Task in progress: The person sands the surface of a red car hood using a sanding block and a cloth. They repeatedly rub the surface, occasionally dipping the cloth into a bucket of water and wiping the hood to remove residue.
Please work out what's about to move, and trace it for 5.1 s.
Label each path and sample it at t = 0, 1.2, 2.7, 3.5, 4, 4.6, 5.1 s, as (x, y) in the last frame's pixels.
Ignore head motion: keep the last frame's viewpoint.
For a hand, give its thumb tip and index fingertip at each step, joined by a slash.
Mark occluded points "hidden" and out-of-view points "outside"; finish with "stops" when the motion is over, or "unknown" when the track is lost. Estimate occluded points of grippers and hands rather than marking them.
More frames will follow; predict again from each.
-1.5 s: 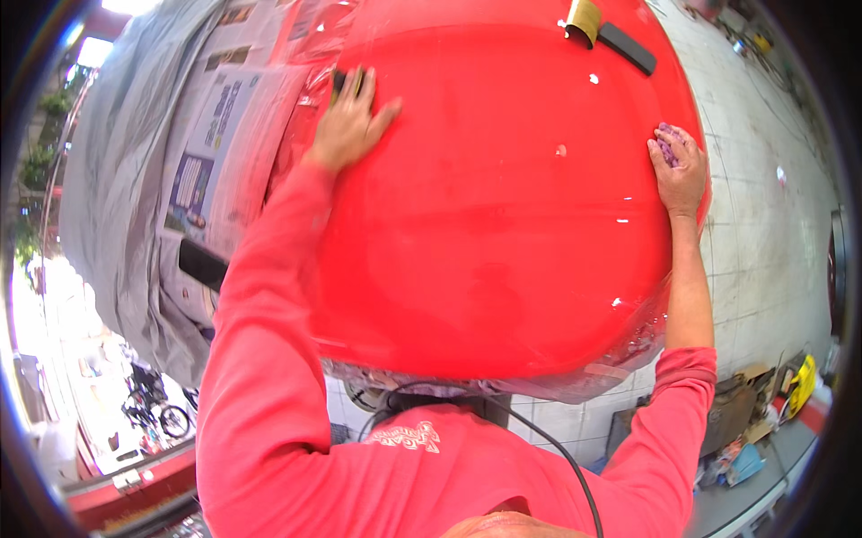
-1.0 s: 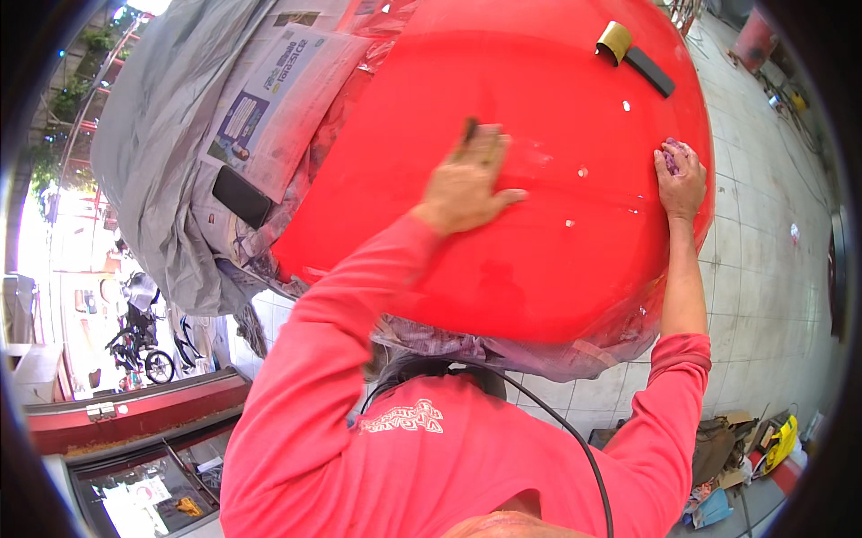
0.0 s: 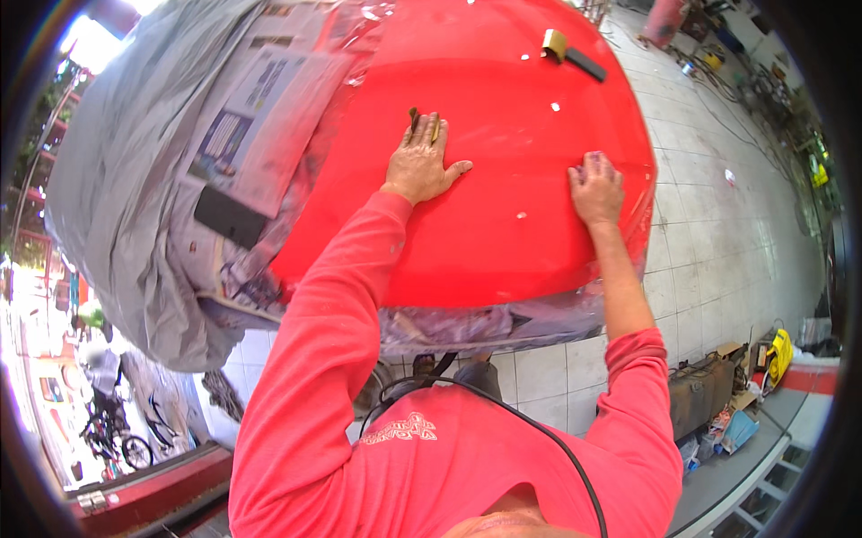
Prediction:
black sanding block with sandpaper: (416, 120) (346, 176) (430, 155) (511, 149) (506, 158) (480, 164) (380, 167)
pink-purple cloth: (590, 167) (588, 204) (589, 212) (589, 207) (581, 207) (591, 210) (593, 215)
left hand: (463, 165)/(430, 122) (360, 232)/(371, 184) (433, 199)/(446, 173) (508, 198)/(523, 167) (506, 208)/(518, 182) (481, 201)/(496, 179) (392, 202)/(409, 177)
right hand: (572, 170)/(589, 155) (569, 206)/(582, 193) (571, 213)/(577, 204) (575, 208)/(580, 199) (572, 215)/(575, 205) (577, 212)/(581, 203) (580, 215)/(583, 207)

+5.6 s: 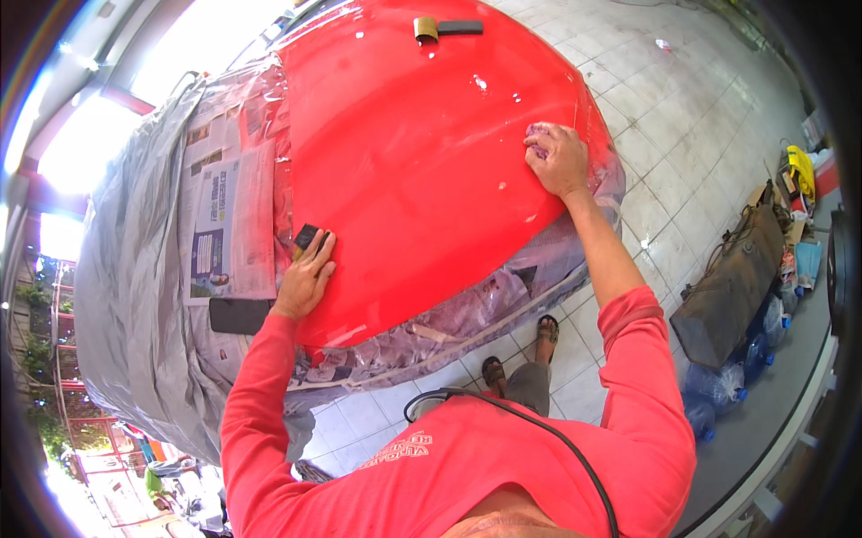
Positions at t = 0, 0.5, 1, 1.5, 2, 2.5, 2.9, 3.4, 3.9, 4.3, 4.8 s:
black sanding block with sandpaper: (308, 238) (358, 192) (399, 160) (297, 242) (320, 216) (411, 325) (443, 377) (413, 356) (431, 203) (327, 274) (297, 258)
pink-purple cloth: (539, 140) (537, 139) (531, 140) (533, 136) (541, 132) (531, 130) (521, 128) stops
left hand: (336, 256)/(337, 229) (383, 218)/(381, 191) (430, 190)/(419, 162) (333, 256)/(318, 235) (372, 214)/(340, 201) (423, 317)/(397, 307) (450, 369)/(428, 365) (414, 346)/(398, 340) (453, 202)/(429, 184) (358, 240)/(345, 246) (310, 253)/(303, 252)
right hand: (531, 149)/(530, 142) (533, 147)/(530, 139) (531, 144)/(528, 135) (534, 139)/(531, 129) (536, 129)/(537, 114) (493, 154)/(465, 124) (386, 240)/(357, 208) (452, 226)/(413, 194) (464, 103)/(450, 71) stops

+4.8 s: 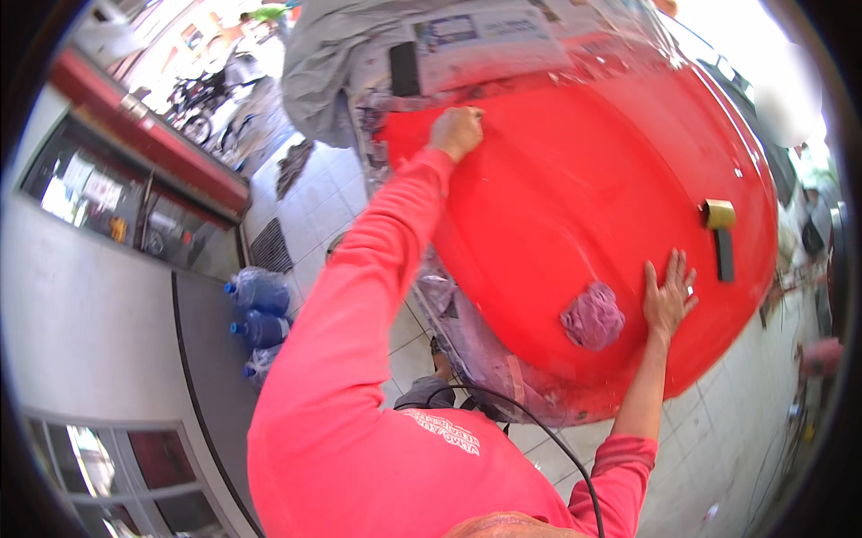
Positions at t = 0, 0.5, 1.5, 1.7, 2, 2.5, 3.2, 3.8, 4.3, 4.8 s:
black sanding block with sandpaper: (470, 113) (453, 130) (447, 121) (501, 167) (431, 115) (437, 114) (509, 173) (508, 207) (421, 169) (425, 165)
left hand: (475, 124)/(478, 118) (484, 154)/(478, 134) (468, 143)/(467, 130) (509, 190)/(511, 169) (454, 137)/(452, 122) (459, 137)/(457, 121) (520, 200)/(538, 176) (524, 240)/(523, 216) (467, 185)/(438, 157) (472, 183)/(438, 151)

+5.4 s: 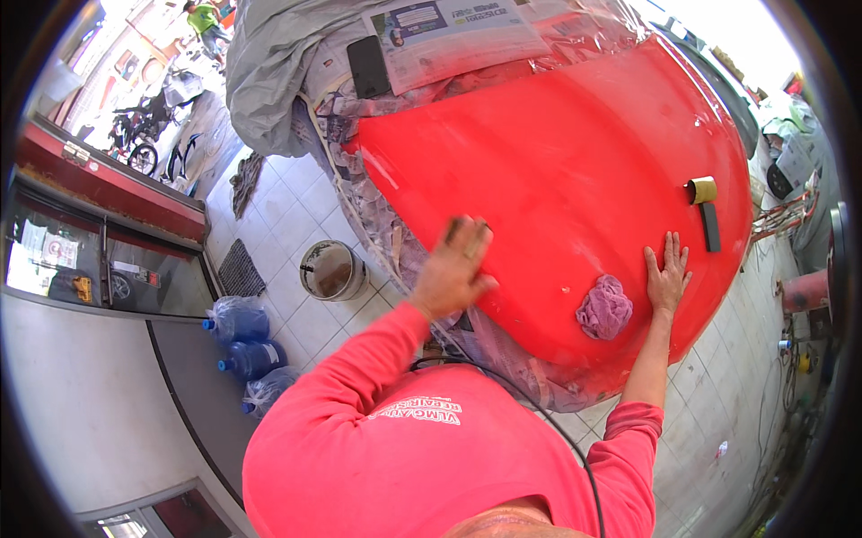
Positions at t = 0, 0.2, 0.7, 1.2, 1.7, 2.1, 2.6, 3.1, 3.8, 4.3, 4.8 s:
black sanding block with sandpaper: (455, 230) (348, 146) (358, 167) (366, 164) (368, 161) (404, 228) (359, 289) (373, 371) (390, 364) (480, 351) (425, 336)
pink-purple cloth: (605, 308) (605, 308) (605, 308) (571, 292) (564, 278) (579, 294) stops
left hand: (489, 268)/(471, 213) (403, 161)/(368, 140) (411, 163)/(371, 152) (424, 167)/(382, 153) (430, 166)/(392, 143) (429, 250)/(415, 217) (375, 297)/(368, 278) (390, 364)/(377, 351) (388, 357)/(372, 346) (485, 404)/(483, 367) (405, 334)/(407, 310)

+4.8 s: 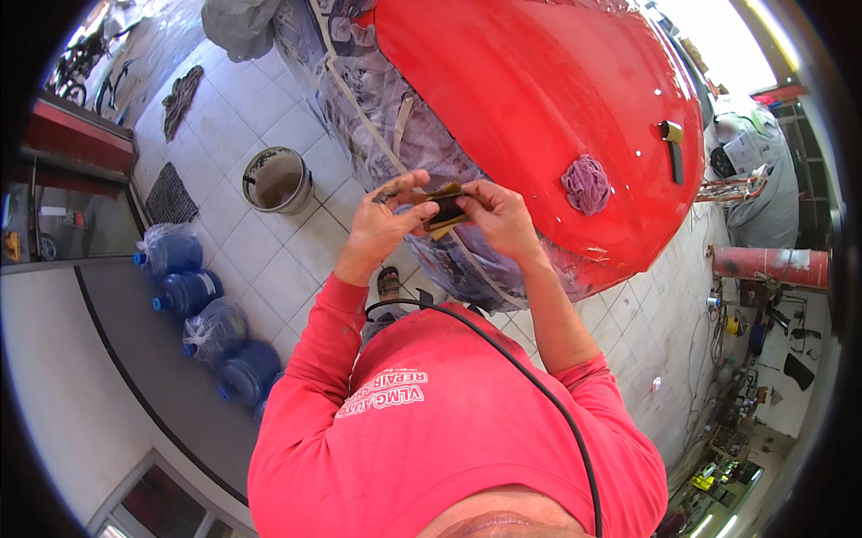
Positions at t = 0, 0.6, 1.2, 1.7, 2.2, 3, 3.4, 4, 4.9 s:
black sanding block with sandpaper: (443, 208) (406, 197) (335, 268) (338, 267) (415, 188) (385, 81) (378, 56) (351, 24) (354, 19)
pink-purple cloth: (586, 184) (586, 184) (436, 40) (440, 122) (603, 178) (609, 156) (615, 163) stops
left hand: (425, 203)/(424, 179) (383, 174)/(392, 166) (326, 256)/(331, 255) (333, 263)/(335, 260) (413, 180)/(416, 167) (443, 78)/(400, 54) (425, 67)/(388, 39) (420, 37)/(381, 11) (424, 36)/(382, 8)
right hand: (460, 202)/(456, 194) (523, 206)/(547, 168) (420, 50)/(429, 28) (446, 145)/(437, 137) (591, 195)/(596, 168) (588, 178)/(612, 134) (595, 183)/(616, 138) stops

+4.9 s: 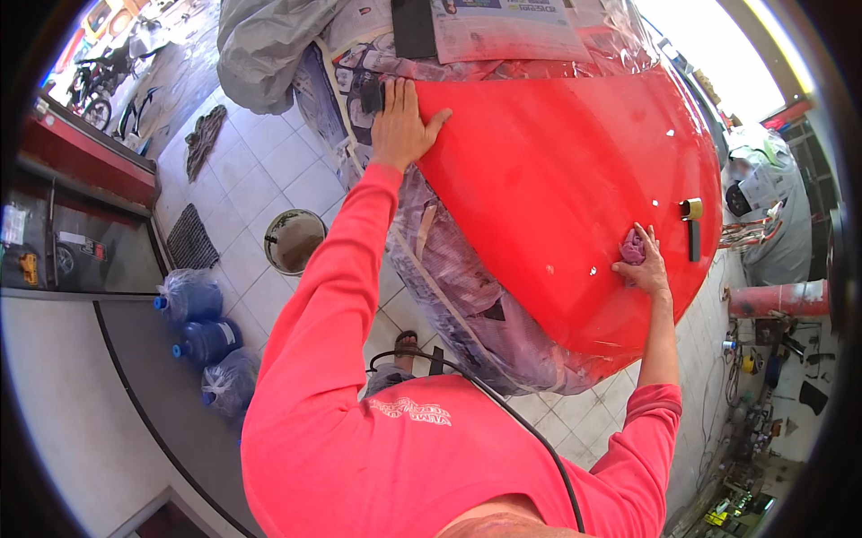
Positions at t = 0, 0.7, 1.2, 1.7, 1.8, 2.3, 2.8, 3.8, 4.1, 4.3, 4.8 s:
black sanding block with sandpaper: (377, 97) (519, 233) (522, 196) (551, 185) (475, 110) (548, 146) (602, 198) (635, 297) (623, 289) (637, 296) (646, 299)
pink-purple cloth: (633, 247) (632, 248) (626, 245) (636, 270) (639, 292) (609, 315) (603, 316) (598, 370) (512, 434) (470, 412) (453, 432)
left hand: (450, 120)/(405, 84) (548, 303)/(549, 250) (549, 254)/(544, 198) (559, 246)/(567, 204) (507, 179)/(512, 137) (515, 199)/(556, 180) (556, 224)/(594, 223) (604, 318)/(627, 319) (585, 305)/(612, 311) (603, 321)/(627, 317) (609, 322)/(635, 318)
right hand: (613, 272)/(637, 222) (609, 271)/(636, 224) (609, 250)/(630, 229) (630, 275)/(640, 260) (629, 296)/(640, 282) (598, 317)/(614, 309) (593, 308)/(613, 314) (594, 373)/(604, 364) (518, 435)/(526, 430) (479, 408)/(480, 402) (460, 429)/(461, 424)

